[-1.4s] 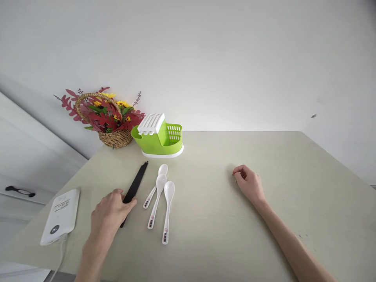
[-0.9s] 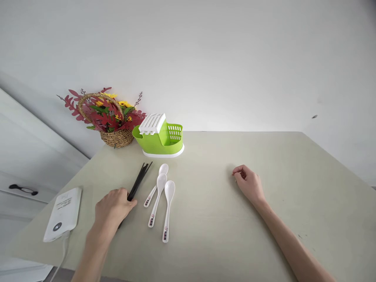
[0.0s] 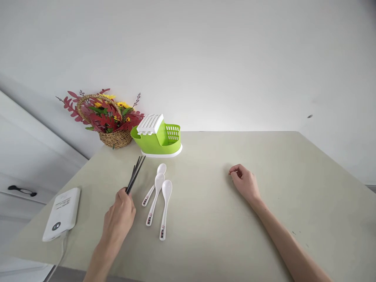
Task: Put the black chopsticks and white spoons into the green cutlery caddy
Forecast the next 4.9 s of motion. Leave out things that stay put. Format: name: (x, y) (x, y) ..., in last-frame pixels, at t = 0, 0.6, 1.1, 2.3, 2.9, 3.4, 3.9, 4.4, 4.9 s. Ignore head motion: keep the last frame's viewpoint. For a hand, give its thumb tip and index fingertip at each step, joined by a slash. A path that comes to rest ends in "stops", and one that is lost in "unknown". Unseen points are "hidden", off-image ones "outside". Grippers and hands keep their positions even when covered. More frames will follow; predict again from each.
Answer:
black chopsticks: (132, 181) (210, 195) (208, 193) (209, 198) (205, 210) stops
white spoons: (158, 198) (158, 198) (158, 198) (158, 198) (158, 198) (163, 189) (162, 189) (161, 187) (162, 184)
left hand: (129, 198)/(128, 194) (202, 206)/(202, 208) (201, 204)/(201, 198) (206, 206)/(204, 204) (176, 197)/(165, 181) (169, 196)/(157, 180) (167, 194)/(156, 184) (165, 191)/(155, 187) (164, 189)/(155, 193)

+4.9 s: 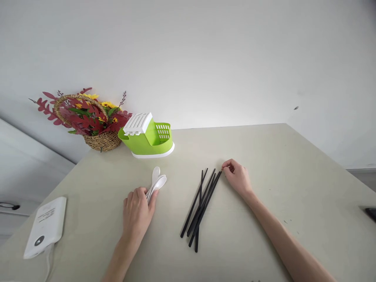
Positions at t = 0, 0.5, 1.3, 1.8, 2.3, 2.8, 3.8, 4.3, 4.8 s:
white spoons: (154, 186) (156, 188) (222, 197) (234, 197) (236, 200) (236, 202) (232, 207) stops
green cutlery caddy: (147, 139) (147, 139) (147, 139) (147, 139) (147, 139) (147, 139) (147, 139) (147, 137) (174, 137)
left hand: (156, 191)/(148, 196) (156, 193)/(150, 203) (216, 205)/(214, 213) (228, 205)/(226, 207) (227, 210)/(226, 207) (229, 213)/(227, 207) (179, 149)/(167, 135) (148, 129)/(141, 118) (180, 129)/(175, 120)
right hand: (226, 169)/(223, 170) (226, 169)/(223, 169) (252, 165)/(255, 165) (255, 162)/(258, 163) (252, 163)/(255, 163) (252, 164)/(254, 164) (250, 164)/(252, 164) (248, 164)/(250, 164) (246, 165)/(248, 165)

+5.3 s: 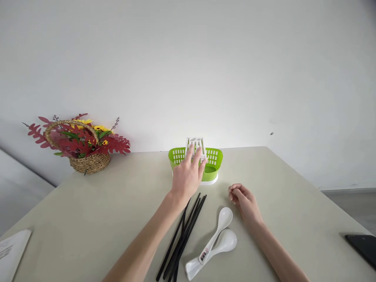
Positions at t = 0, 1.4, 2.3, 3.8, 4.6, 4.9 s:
black chopsticks: (183, 237) (183, 237) (183, 237) (181, 233) (179, 237) (175, 245)
green cutlery caddy: (196, 163) (207, 169) stops
left hand: (205, 161)/(201, 149) (175, 179)/(174, 182) (184, 214)/(178, 218) (192, 234)/(184, 227) (189, 229)/(181, 234) (188, 229)/(178, 236)
right hand: (230, 190)/(232, 191) (224, 192)/(225, 194) (230, 191)/(235, 178) (237, 192)/(242, 183) (237, 191)/(240, 184) (237, 191)/(239, 186)

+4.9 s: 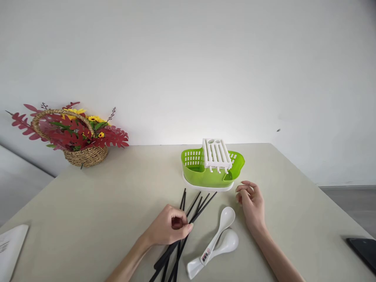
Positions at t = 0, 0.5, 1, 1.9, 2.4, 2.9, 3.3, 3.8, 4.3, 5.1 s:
pair of black chopsticks: (189, 224) (194, 228) (189, 225) (199, 217) (204, 209) (209, 203) (210, 202) (211, 203) (211, 206) (203, 197)
left hand: (191, 230)/(179, 237) (187, 237)/(184, 250) (177, 234)/(178, 252) (182, 234)/(178, 252) (182, 222)/(188, 235) (188, 218)/(196, 229) (188, 220)/(197, 231) (189, 222)/(197, 228) (190, 224)/(200, 233) (189, 219)/(192, 224)
right hand: (240, 191)/(242, 185) (235, 206)/(231, 213) (191, 216)/(188, 217) (206, 197)/(212, 215) (211, 197)/(211, 207) (212, 190)/(216, 200) (211, 187)/(219, 200) (211, 191)/(216, 200) (212, 195)/(213, 197) (210, 178)/(214, 189)

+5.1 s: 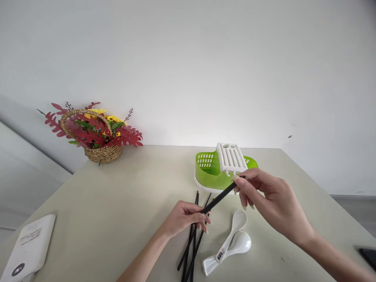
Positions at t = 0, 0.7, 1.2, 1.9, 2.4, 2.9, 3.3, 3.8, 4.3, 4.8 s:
pair of black chopsticks: (220, 197) (216, 145) (211, 153) stops
pair of black chopsticks: hidden hidden hidden hidden hidden (198, 233) (198, 232) (197, 236) (194, 230) (202, 213)
left hand: (207, 217)/(209, 222) (164, 183)/(160, 195) (161, 184)/(157, 197) (169, 184)/(161, 198) (203, 209)/(192, 218) (200, 205)/(193, 215) (200, 205)/(194, 214) (201, 207)/(195, 217) (206, 214)/(209, 222) (203, 214)/(208, 224)
right hand: (237, 180)/(238, 190) (221, 118)/(228, 127) (214, 130)/(217, 136) (222, 160)/(226, 176) (222, 216)/(231, 227) (218, 211)/(204, 204) (215, 209)/(208, 209) (214, 207)/(213, 212) (219, 196)/(221, 203) (217, 195)/(227, 189)

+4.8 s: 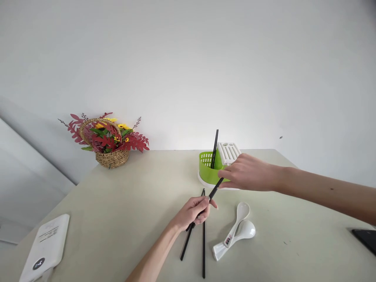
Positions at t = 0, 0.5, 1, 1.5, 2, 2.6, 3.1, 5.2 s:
black chopsticks: (197, 233) (197, 233) (197, 233) (197, 233) (197, 233) (197, 233) (197, 233) (200, 215)
pair of black chopsticks: (209, 197) (203, 192) (191, 179) (192, 183) (196, 180) (220, 132) (214, 148) (215, 150)
left hand: (210, 200)/(215, 211) (201, 199)/(209, 206) (193, 185)/(199, 183) (196, 187)/(201, 187) (197, 190)/(202, 192) (200, 194)/(194, 181) (199, 192)/(199, 190) (203, 203)/(203, 201)
right hand: (221, 183)/(229, 178) (205, 177)/(208, 178) (186, 170)/(197, 180) (187, 175)/(200, 183) (191, 172)/(199, 176) (233, 101)/(243, 112) (217, 125)/(223, 131) unknown

